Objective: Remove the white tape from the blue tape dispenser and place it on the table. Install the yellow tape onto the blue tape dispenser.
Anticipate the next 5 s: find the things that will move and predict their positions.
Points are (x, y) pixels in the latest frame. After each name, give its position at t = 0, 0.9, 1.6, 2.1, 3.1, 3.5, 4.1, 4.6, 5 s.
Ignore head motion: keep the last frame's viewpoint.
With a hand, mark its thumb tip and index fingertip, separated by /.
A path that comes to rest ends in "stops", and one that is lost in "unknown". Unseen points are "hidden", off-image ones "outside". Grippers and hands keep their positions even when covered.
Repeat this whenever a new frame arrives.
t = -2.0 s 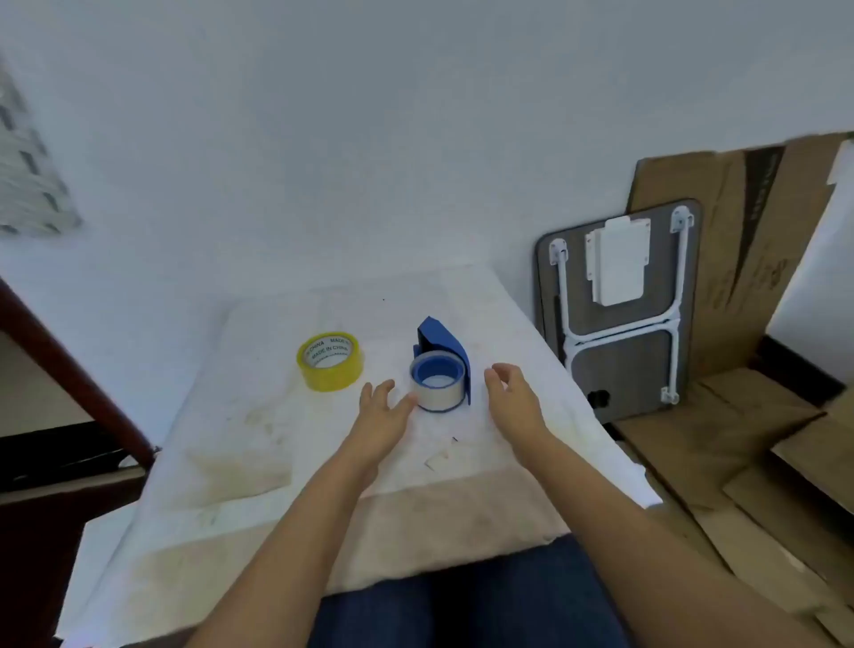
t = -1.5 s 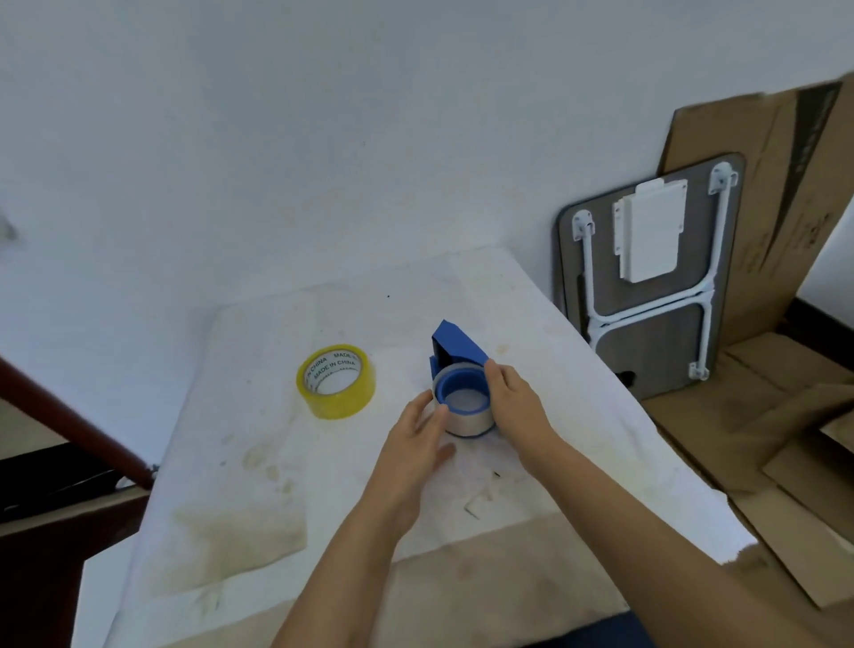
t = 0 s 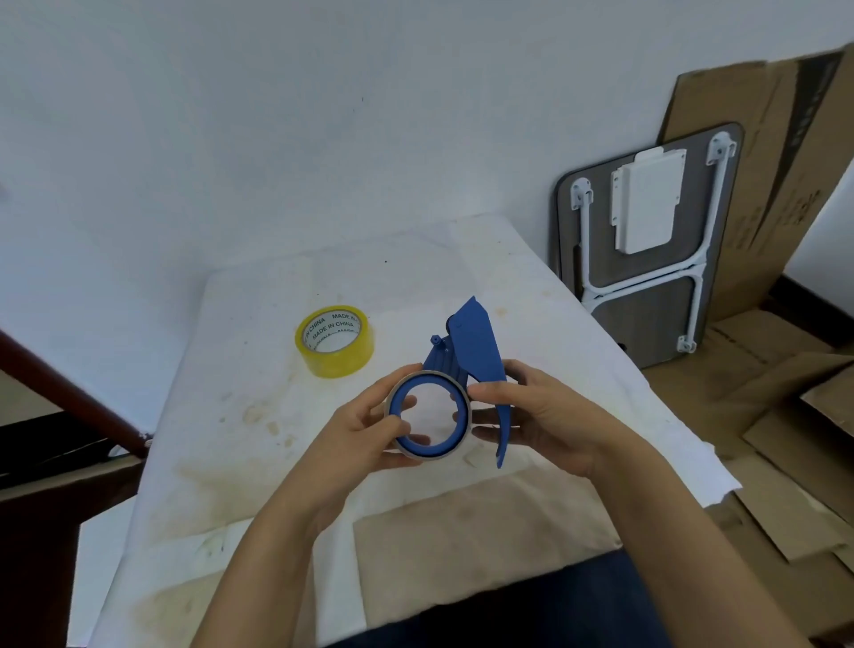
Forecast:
blue tape dispenser: (464, 371) (473, 363) (478, 365) (520, 348) (437, 369) (355, 401) (239, 386) (295, 371) (362, 368)
white tape roll: (428, 414) (428, 385) (424, 388) (419, 310) (411, 301) stops
yellow tape roll: (334, 341) (334, 341) (334, 341) (334, 341) (334, 341) (334, 341) (329, 341) (411, 354) (462, 372)
left hand: (408, 422)/(426, 364) (436, 435)/(422, 333) (445, 432)/(412, 347) (450, 327)/(400, 290) (367, 343)/(386, 343) (336, 402)/(367, 389) (225, 397)/(234, 383) (277, 381)/(284, 367) (339, 373)/(345, 356)
right hand: (467, 388)/(468, 373) (473, 362)/(470, 350) (474, 370)/(473, 345) (517, 336)/(530, 329) (458, 349)/(445, 359) (375, 346)/(361, 381) (319, 360)/(323, 359) (422, 316)/(404, 324) (461, 369)/(466, 321)

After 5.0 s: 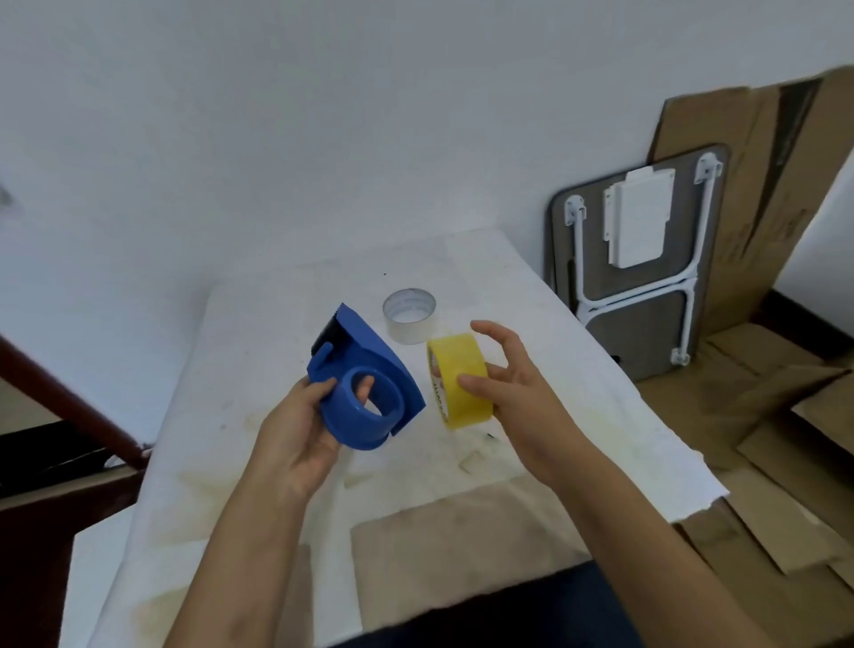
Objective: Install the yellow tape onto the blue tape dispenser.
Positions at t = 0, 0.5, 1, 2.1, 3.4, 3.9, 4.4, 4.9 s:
blue tape dispenser: (363, 377) (397, 385) (392, 373) (424, 383) (449, 351) (464, 352) (443, 343) (458, 364)
yellow tape roll: (459, 381) (486, 426) (474, 402) (474, 414) (465, 402) (482, 401) (448, 393) (447, 409)
left hand: (340, 381)/(346, 365) (374, 383)/(376, 356) (379, 380)/(364, 345) (418, 383)/(397, 348) (474, 395)/(437, 330) (476, 387)/(422, 325) (480, 414)/(435, 319) (476, 430)/(445, 382)
right hand: (458, 378)/(463, 331) (496, 373)/(484, 375) (497, 367)/(481, 370) (495, 372)/(477, 372) (476, 373)/(470, 358) (497, 367)/(496, 350) (457, 374)/(458, 346) (460, 372)/(458, 368)

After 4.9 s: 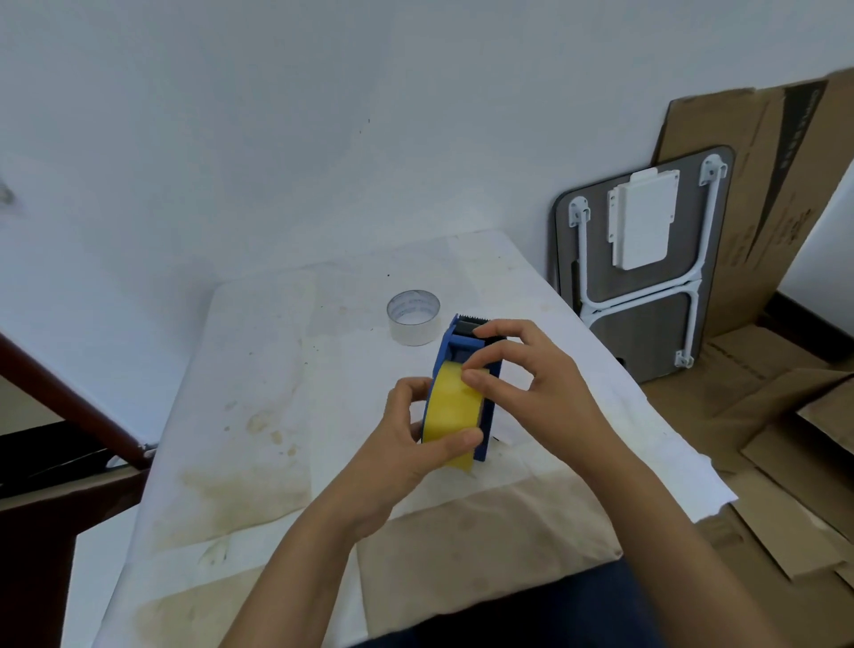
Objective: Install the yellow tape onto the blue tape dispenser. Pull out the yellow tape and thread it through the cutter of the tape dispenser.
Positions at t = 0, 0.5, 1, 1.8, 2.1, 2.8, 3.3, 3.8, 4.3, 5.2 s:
blue tape dispenser: (463, 366) (459, 365) (465, 366) (463, 380) (466, 384) (467, 391) (459, 384) (455, 377) (457, 374) (477, 378)
yellow tape roll: (452, 412) (449, 410) (454, 413) (455, 429) (459, 437) (454, 440) (446, 435) (441, 431) (448, 425) (463, 430)
left hand: (482, 433)/(450, 384) (475, 428)/(478, 398) (483, 440)/(482, 407) (477, 421)/(475, 400) (483, 403)/(484, 396) (473, 426)/(480, 415) (468, 423)/(472, 408) (460, 428)/(461, 401) (463, 425)/(464, 400) (478, 442)/(473, 408)
right hand: (465, 374)/(464, 370) (471, 365)/(470, 363) (488, 343)/(488, 350) (496, 355)/(496, 359) (497, 354)/(499, 362) (491, 353)/(495, 359) (491, 360)/(478, 344) (479, 355)/(483, 360) (493, 351)/(493, 353) (502, 338)/(506, 342)

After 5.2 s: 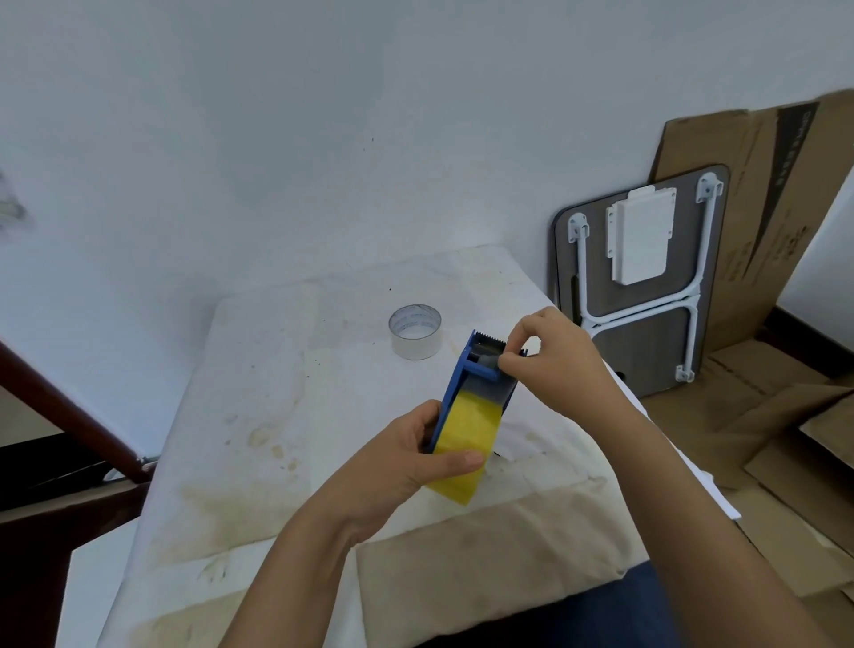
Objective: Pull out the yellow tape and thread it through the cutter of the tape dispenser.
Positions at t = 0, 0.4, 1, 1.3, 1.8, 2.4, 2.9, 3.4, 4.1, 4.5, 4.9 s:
blue tape dispenser: (478, 393) (475, 397) (463, 412) (459, 399) (447, 402) (456, 398) (462, 401) (462, 413) (464, 414) (465, 406) (441, 422)
yellow tape roll: (464, 445) (462, 451) (458, 469) (455, 454) (452, 449) (458, 454) (463, 458) (457, 472) (450, 478) (448, 463) (422, 481)
left hand: (479, 457)/(474, 423) (472, 461)/(474, 429) (477, 438)/(461, 381) (474, 430)/(457, 369) (477, 423)/(447, 368) (483, 429)/(457, 365) (490, 455)/(465, 369) (477, 460)/(469, 381) (486, 432)/(480, 379) (491, 416)/(473, 357) (463, 430)/(464, 374)
right hand: (503, 354)/(506, 358) (510, 344)/(508, 349) (473, 346)/(468, 351) (468, 337)/(463, 341) (455, 342)/(452, 348) (463, 327)/(463, 330) (472, 313)/(475, 319) (483, 307)/(485, 316) (499, 308)/(498, 314) (505, 307)/(503, 313) (481, 352)/(484, 352)

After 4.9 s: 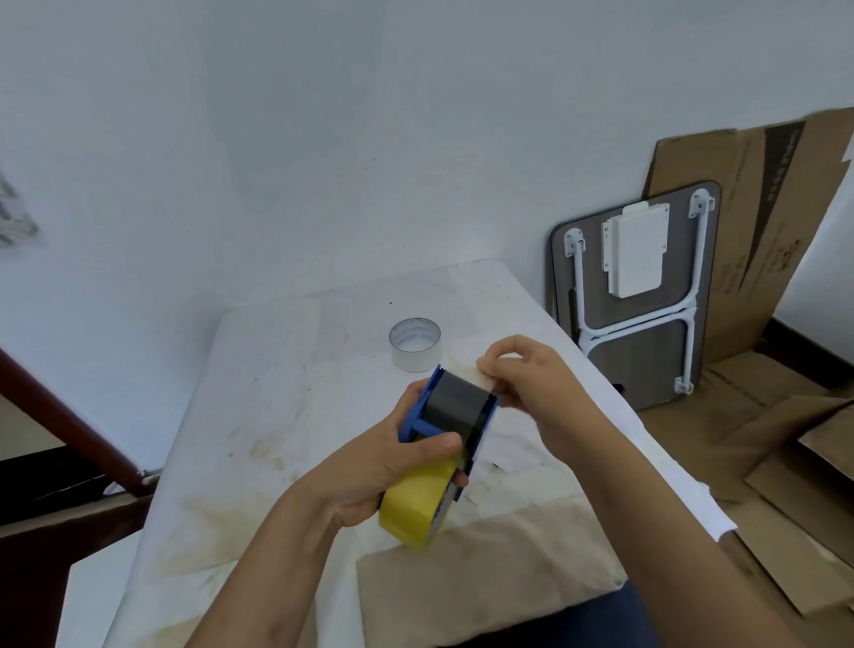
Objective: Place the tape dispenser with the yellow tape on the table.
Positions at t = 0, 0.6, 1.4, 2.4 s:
blue tape dispenser: (440, 433) (444, 427) (448, 394) (483, 317)
yellow tape roll: (422, 492) (419, 493) (418, 440) (522, 307)
left hand: (462, 441)/(462, 386) (464, 426)/(465, 389) (423, 337)/(437, 336) (405, 331)/(413, 329)
right hand: (479, 365)/(482, 365) (464, 391)/(430, 392) (467, 368)/(423, 393) (471, 331)/(489, 302)

